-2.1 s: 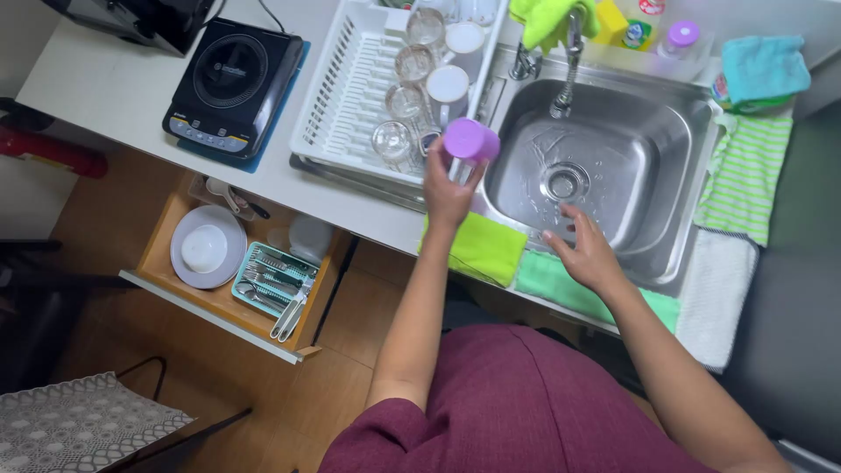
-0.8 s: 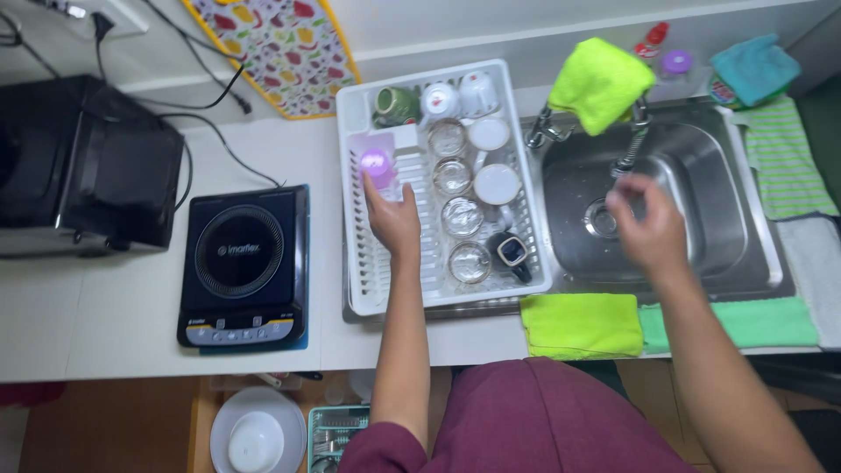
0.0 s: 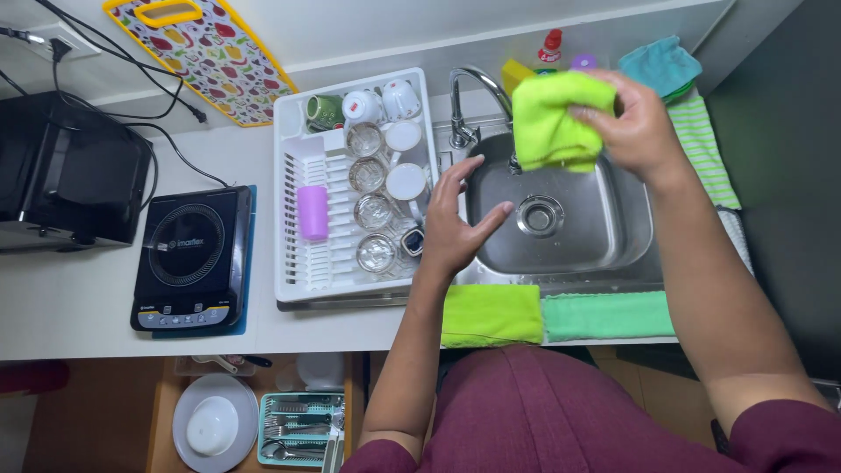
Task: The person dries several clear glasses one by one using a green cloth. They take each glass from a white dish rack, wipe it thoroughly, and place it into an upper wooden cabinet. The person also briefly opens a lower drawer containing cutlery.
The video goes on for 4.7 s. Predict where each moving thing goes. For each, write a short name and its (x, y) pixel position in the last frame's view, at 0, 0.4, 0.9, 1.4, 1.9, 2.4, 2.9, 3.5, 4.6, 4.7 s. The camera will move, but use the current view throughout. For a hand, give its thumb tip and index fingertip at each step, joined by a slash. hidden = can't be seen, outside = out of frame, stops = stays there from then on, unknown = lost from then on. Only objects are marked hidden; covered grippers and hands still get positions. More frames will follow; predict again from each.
lime green cloth: (559, 121) (601, 216) (581, 223) (597, 218) (566, 201) (568, 191) (570, 193) (585, 213) (571, 186) (570, 189)
left hand: (510, 207)/(479, 159) (593, 213)/(582, 189) (584, 253)/(585, 234) (583, 204)/(586, 193) (548, 205)/(549, 198) (558, 209)/(550, 195) (562, 216)/(556, 205) (572, 198)/(581, 185) (559, 212)/(555, 204) (562, 215)/(554, 206)
right hand: (574, 113)/(571, 81) (613, 219)/(602, 178) (597, 222)/(575, 219) (594, 221)/(572, 225) (569, 205)/(574, 199) (565, 200)/(574, 187) (580, 205)/(583, 182) (573, 228)/(574, 224) (581, 185)/(588, 177) (584, 181)/(589, 180)

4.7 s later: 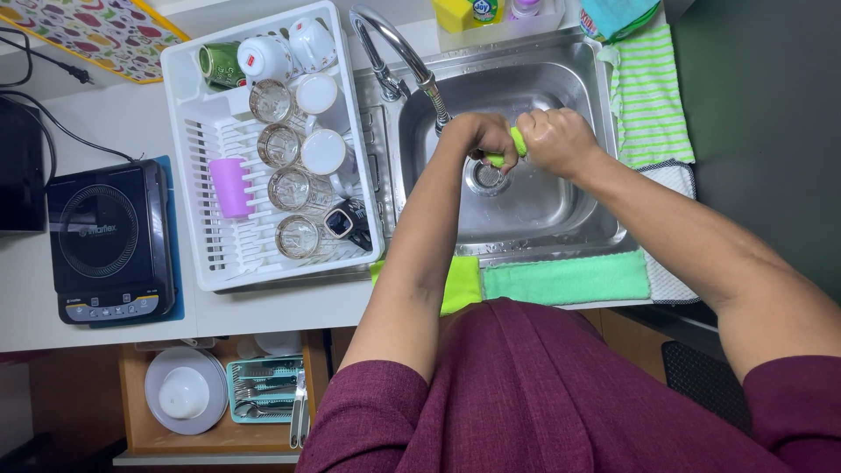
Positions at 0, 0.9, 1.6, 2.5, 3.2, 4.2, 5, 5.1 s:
lime green cloth: (514, 142) (533, 171) (517, 156) (514, 167) (519, 161) (518, 158) (528, 156) (531, 159)
left hand: (506, 172)/(497, 162) (512, 163)/(515, 148) (505, 171)/(504, 158) (527, 190)/(520, 181) (503, 157)/(509, 152) (506, 160)/(508, 151) (510, 177)/(509, 115) (513, 172)/(502, 138)
right hand: (528, 133)/(533, 133) (518, 191)/(516, 187) (529, 155)/(530, 145) (526, 160)/(524, 145) (520, 180)/(527, 159) (531, 161)/(529, 145) (527, 196)/(550, 136) (519, 195)/(554, 142)

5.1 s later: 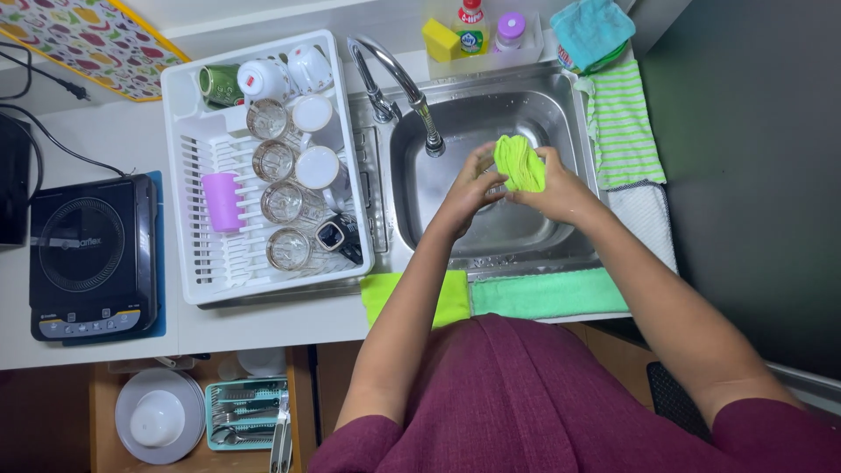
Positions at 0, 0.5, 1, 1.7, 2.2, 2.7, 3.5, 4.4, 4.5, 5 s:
lime green cloth: (519, 164) (514, 201) (507, 219) (485, 233) (425, 238) (375, 221) (339, 245) (289, 209) (289, 216) (319, 234)
clear glass mug: (289, 248) (289, 248) (289, 248) (289, 248) (289, 248) (289, 248) (265, 236) (325, 181) (323, 185) (358, 194)
left hand: (502, 175)/(491, 144) (488, 179)/(489, 160) (487, 202)/(497, 196) (458, 228)/(457, 217) (374, 235)/(381, 223) (314, 244)/(344, 211) (251, 253)/(197, 233) (244, 188)/(269, 177) (239, 185)/(260, 173) (295, 183)/(303, 158)
right hand: (508, 198)/(541, 148) (518, 202)/(533, 180) (536, 208)/(524, 197) (505, 219)/(495, 212) (458, 208)/(438, 212) (364, 218)/(364, 201) (335, 229)/(334, 217) (287, 246)/(278, 207) (285, 259)/(282, 217) (303, 275)/(305, 215)

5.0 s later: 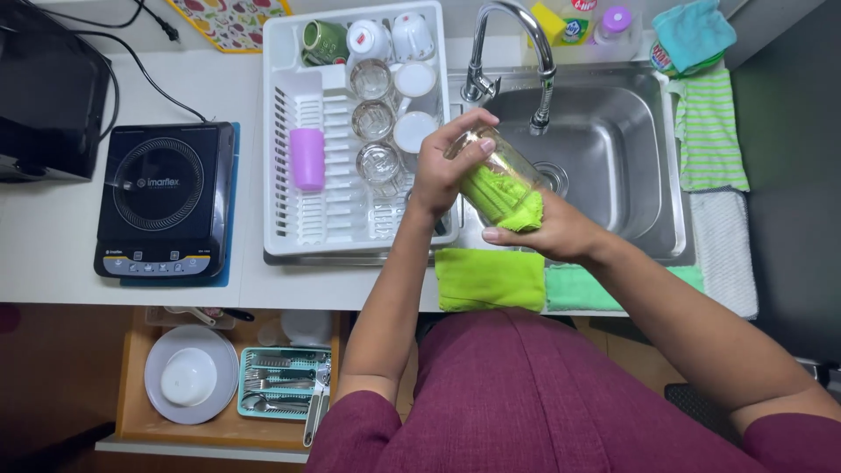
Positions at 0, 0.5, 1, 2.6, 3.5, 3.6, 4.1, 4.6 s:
lime green cloth: (503, 197) (508, 192) (518, 153) (527, 179) (617, 156) (544, 164) (534, 161) (526, 163)
clear glass mug: (493, 173) (493, 170) (503, 128) (506, 164) (465, 113) (485, 123) (506, 131) (477, 127)
left hand: (485, 145)/(490, 122) (484, 125)/(486, 110) (499, 115)/(481, 91) (506, 148)/(523, 94) (438, 88)/(469, 77) (458, 96)/(481, 87) (507, 103)/(543, 85) (478, 94)/(497, 83)
right hand: (490, 235)/(479, 179) (496, 231)/(503, 181) (510, 171)/(527, 109) (531, 174)/(518, 154) (588, 189)/(592, 164) (541, 189)/(559, 151) (493, 203)/(512, 133) (533, 194)/(542, 163)

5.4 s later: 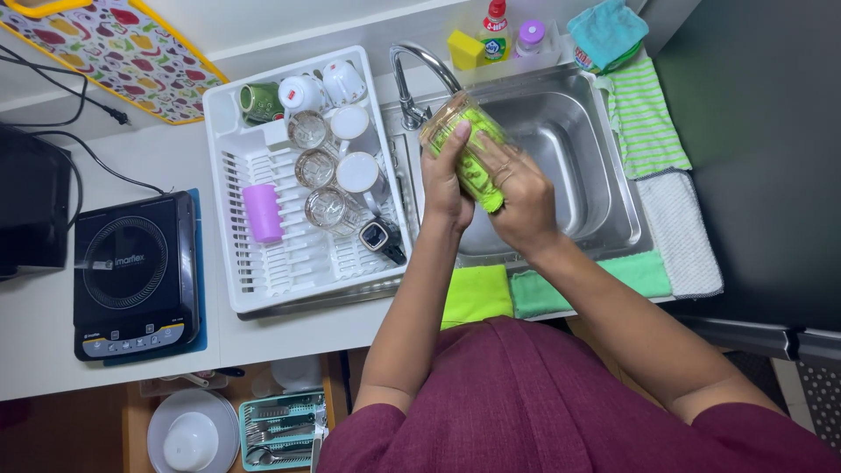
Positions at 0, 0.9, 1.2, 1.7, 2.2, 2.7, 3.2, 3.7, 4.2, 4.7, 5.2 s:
lime green cloth: (473, 158) (488, 200) (486, 186) (483, 184) (506, 162) (510, 122) (493, 158) (478, 149) (491, 168) (522, 159) (484, 148)
clear glass mug: (463, 141) (445, 155) (459, 156) (421, 132) (479, 168) (499, 182) (479, 176) (444, 166) (454, 177) (482, 180) (479, 195)
left hand: (462, 130)/(463, 100) (435, 146)/(454, 125) (453, 154)/(472, 130) (402, 130)/(425, 93) (461, 146)/(477, 138) (465, 146)/(478, 140) (444, 143)/(483, 138) (439, 146)/(454, 136) (447, 154)/(460, 145) (456, 157)/(478, 151) (449, 163)/(490, 155)
right hand: (486, 175)/(486, 127) (502, 201)/(488, 194) (489, 200)/(487, 182) (513, 191)/(488, 188) (483, 211)/(497, 136) (509, 125)/(503, 102) (489, 182)/(495, 141) (481, 167)/(479, 132) (490, 162)/(488, 134) (499, 225)/(521, 130) (493, 192)/(492, 169)

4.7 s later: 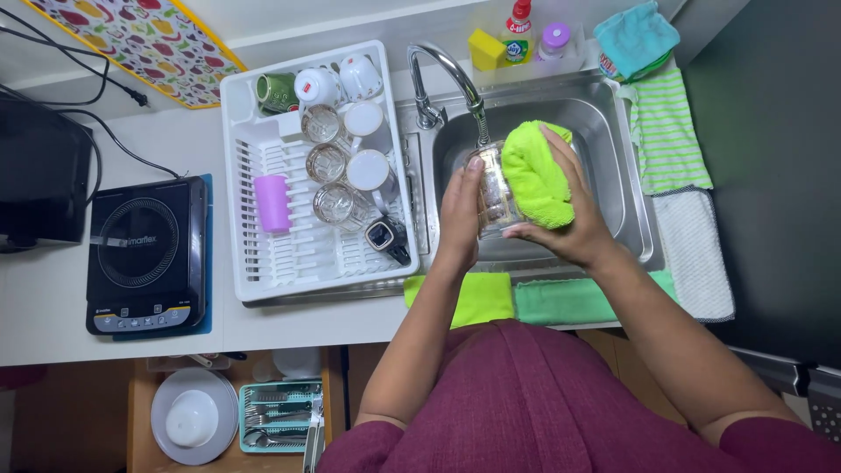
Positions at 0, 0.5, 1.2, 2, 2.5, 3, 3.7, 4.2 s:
lime green cloth: (537, 173) (500, 159) (490, 153) (521, 145) (522, 143) (513, 148) (509, 155) (519, 145)
clear glass mug: (495, 188) (491, 203) (484, 205) (496, 184) (501, 192) (494, 194) (487, 194) (478, 179)
left hand: (471, 163)/(495, 158) (464, 168)/(506, 163) (459, 173)/(486, 168) (468, 174)/(488, 175) (483, 180)/(501, 173) (477, 178)/(494, 172) (493, 183)/(487, 184) (484, 174)/(490, 162)
right hand: (508, 238)/(539, 143) (505, 204)/(506, 180) (493, 174)/(495, 143) (515, 149)/(515, 127) (514, 158)/(516, 138) (502, 152)/(503, 132) (506, 159)/(505, 135) (513, 161)/(510, 140)

